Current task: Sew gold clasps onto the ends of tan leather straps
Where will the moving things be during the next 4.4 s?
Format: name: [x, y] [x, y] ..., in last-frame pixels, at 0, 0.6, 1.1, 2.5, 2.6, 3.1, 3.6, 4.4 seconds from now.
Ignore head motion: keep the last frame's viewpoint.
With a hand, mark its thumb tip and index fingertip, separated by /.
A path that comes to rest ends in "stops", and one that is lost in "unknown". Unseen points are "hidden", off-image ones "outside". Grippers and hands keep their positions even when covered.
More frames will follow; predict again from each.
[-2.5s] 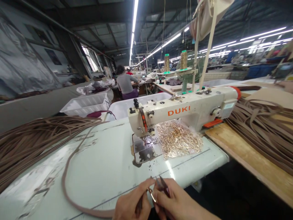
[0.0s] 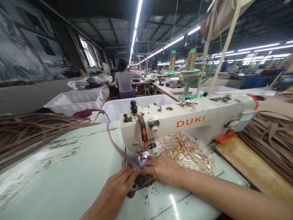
tan leather strap: [120, 150] [142, 161] [143, 157] [139, 157] [139, 156] [119, 145] [118, 144] [122, 153]
left hand: [131, 178]/[142, 174] [136, 166]/[142, 161] [131, 165]/[144, 159] unknown
right hand: [148, 174]/[145, 176] [147, 165]/[144, 162] [154, 162]/[157, 164] [149, 168]/[145, 167] [151, 165]/[145, 163] [149, 157]/[150, 158] unknown

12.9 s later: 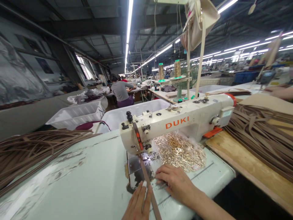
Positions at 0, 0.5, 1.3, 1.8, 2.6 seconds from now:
tan leather strap: [146, 174] [144, 175] [142, 167] [140, 158] [139, 158]
left hand: [137, 204]/[150, 189] [150, 211]/[150, 186] [143, 175]/[145, 169] [139, 160]/[140, 161] [138, 161]/[140, 160]

